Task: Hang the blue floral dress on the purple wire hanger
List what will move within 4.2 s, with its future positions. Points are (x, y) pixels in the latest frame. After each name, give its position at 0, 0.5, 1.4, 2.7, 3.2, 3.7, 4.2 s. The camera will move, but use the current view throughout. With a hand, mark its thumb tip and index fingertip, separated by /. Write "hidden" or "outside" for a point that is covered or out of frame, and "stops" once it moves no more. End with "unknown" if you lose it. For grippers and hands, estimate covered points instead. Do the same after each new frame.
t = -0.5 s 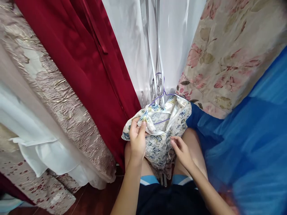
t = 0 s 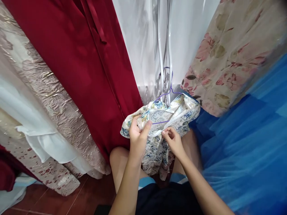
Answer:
blue floral dress: (159, 131) (153, 130) (160, 130) (174, 165) (168, 145) (157, 132) (158, 138)
left hand: (150, 121)/(146, 115) (140, 118)/(137, 118) (132, 117)/(130, 116) (165, 153)/(167, 152) (130, 127)/(135, 126) (133, 111)/(133, 115) (144, 104)/(146, 105)
right hand: (163, 133)/(164, 134) (153, 130)/(154, 129) (162, 141)/(163, 145) (176, 156)/(172, 154) (184, 131)/(177, 126) (173, 115)/(172, 119) (170, 124)/(169, 117)

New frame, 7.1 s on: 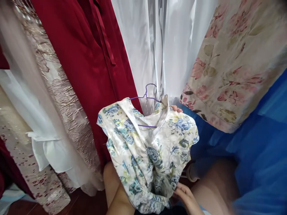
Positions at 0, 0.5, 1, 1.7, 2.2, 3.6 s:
blue floral dress: (147, 152) (157, 162) (166, 155) (161, 145) (158, 143) (159, 143)
right hand: (172, 187)/(167, 186) (183, 183)/(179, 171) (188, 181)/(188, 168) (181, 176)/(192, 169) (163, 173)/(169, 184) (158, 135)/(162, 145)

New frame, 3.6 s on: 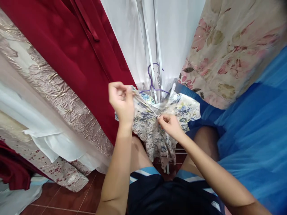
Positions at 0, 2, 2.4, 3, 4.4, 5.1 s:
blue floral dress: (161, 124) (154, 153) (154, 155) (163, 154) (164, 129) (166, 126)
blue tulle gown: (256, 137) hidden (246, 145) (250, 133) stops
left hand: (131, 87)/(125, 90) (142, 127)/(139, 129) (144, 129)/(142, 131) (160, 133)/(163, 125) (121, 107)/(126, 106) (130, 98)/(133, 93)

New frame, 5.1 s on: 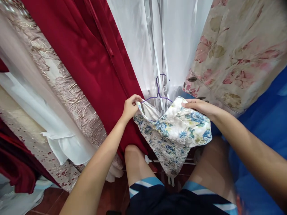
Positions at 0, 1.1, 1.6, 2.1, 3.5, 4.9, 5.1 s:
blue floral dress: (173, 133) hidden hidden (165, 137) (166, 134) (172, 134) (182, 136)
purple wire hanger: (159, 100) hidden hidden (172, 102) stops

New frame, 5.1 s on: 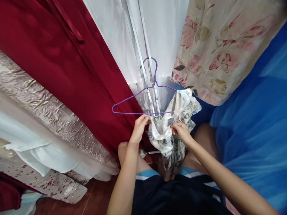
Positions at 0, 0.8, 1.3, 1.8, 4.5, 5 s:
blue floral dress: (173, 128) (168, 156) (189, 138) (189, 143) hidden (151, 136)
left hand: (150, 119)/(150, 119) (162, 136)/(162, 126) (161, 158)/(162, 157) unknown
right hand: (172, 126)/(173, 132) (169, 133)/(171, 138) (198, 98)/(195, 107) (191, 103)/(189, 112) (170, 142)/(164, 137) (173, 151)/(170, 157)

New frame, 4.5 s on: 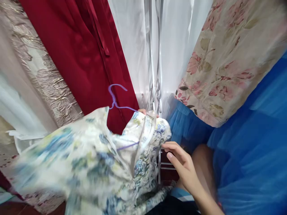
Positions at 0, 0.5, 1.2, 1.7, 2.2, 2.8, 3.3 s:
blue floral dress: hidden (150, 145) (146, 139) (152, 137) (153, 139) stops
right hand: (168, 154)/(163, 148) (169, 164)/(166, 171) (155, 158)/(155, 159) (155, 159)/(158, 168) (153, 103)/(153, 108) (153, 118)/(158, 125) (153, 120)/(156, 125)

